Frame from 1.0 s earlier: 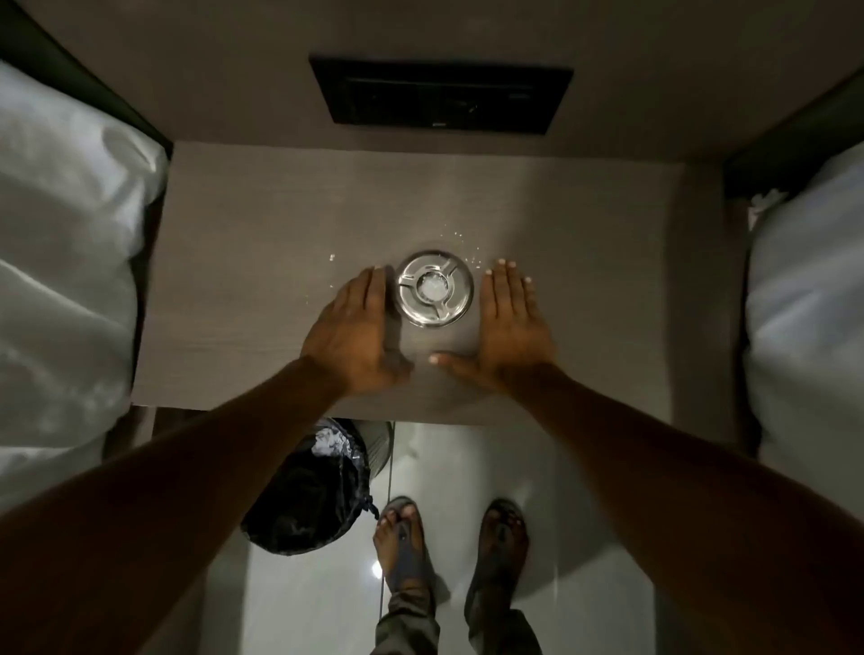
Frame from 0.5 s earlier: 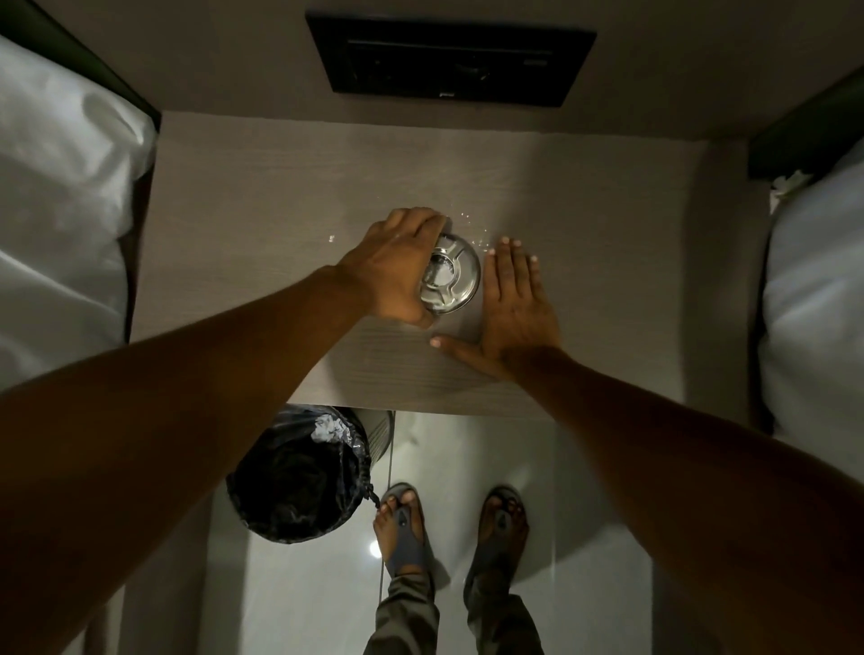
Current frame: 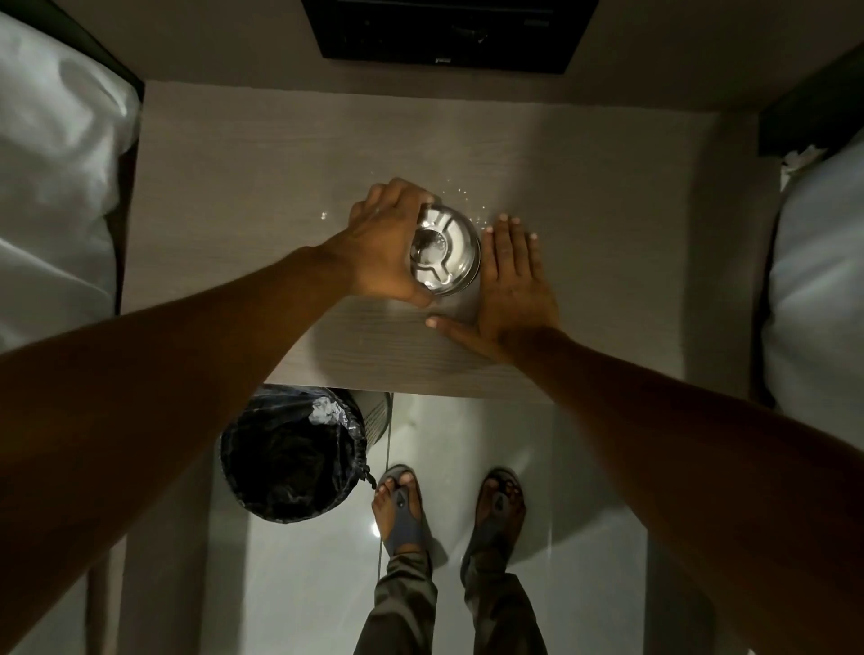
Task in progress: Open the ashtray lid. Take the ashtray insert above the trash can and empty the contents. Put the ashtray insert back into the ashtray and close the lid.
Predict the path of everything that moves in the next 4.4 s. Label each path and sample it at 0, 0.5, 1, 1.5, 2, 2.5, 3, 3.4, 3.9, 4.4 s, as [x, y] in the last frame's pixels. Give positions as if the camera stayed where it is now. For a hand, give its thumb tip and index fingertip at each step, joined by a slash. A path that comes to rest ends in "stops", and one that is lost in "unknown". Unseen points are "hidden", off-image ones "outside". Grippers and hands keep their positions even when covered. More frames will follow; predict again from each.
steel ashtray lid with center hole: [435, 249] [353, 231] [365, 231] stops
round steel ashtray bowl: [443, 254] [443, 254] [437, 269] [429, 256] [280, 377] [272, 457] [309, 434] [303, 437] [282, 449] [287, 447]
left hand: [430, 306]/[431, 206] [371, 287]/[348, 191] [404, 317]/[413, 295] [390, 301]/[409, 290] [266, 420]/[274, 408] [255, 493]/[257, 475] [291, 466]/[297, 443] [296, 467]/[302, 451] [261, 476]/[263, 464] [265, 472]/[266, 461]
right hand: [428, 314]/[495, 230] [428, 318]/[495, 234] [430, 326]/[496, 243] [424, 317]/[489, 235] [452, 312]/[520, 227] [435, 310]/[500, 225] [452, 318]/[506, 255] [262, 454]/[253, 478] [235, 393]/[244, 457] [266, 379]/[256, 456]

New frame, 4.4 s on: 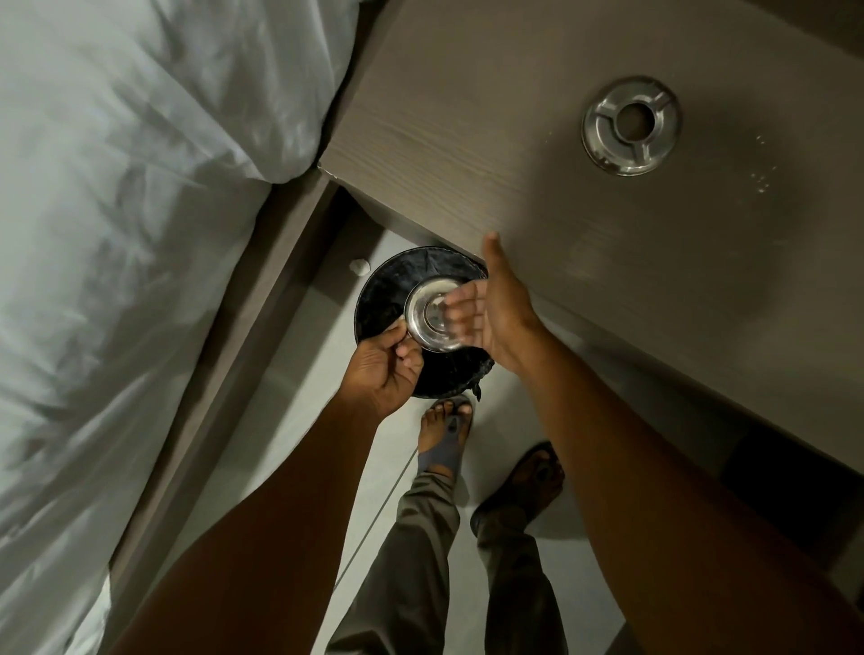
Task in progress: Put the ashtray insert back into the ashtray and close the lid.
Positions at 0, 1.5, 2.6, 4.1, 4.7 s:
steel ashtray lid with center hole: [632, 126] [632, 126] [652, 126] [719, 208] [718, 211]
round steel ashtray bowl: [440, 315] [499, 256] [707, 210] stops
left hand: [410, 327]/[417, 318] [487, 280]/[499, 275] [624, 183]/[676, 82] [682, 266]/[738, 151] [694, 273]/[742, 161]
right hand: [482, 236]/[437, 305] [706, 242]/[800, 210] [734, 231]/[816, 191] [741, 236]/[821, 201] [742, 235]/[819, 200]

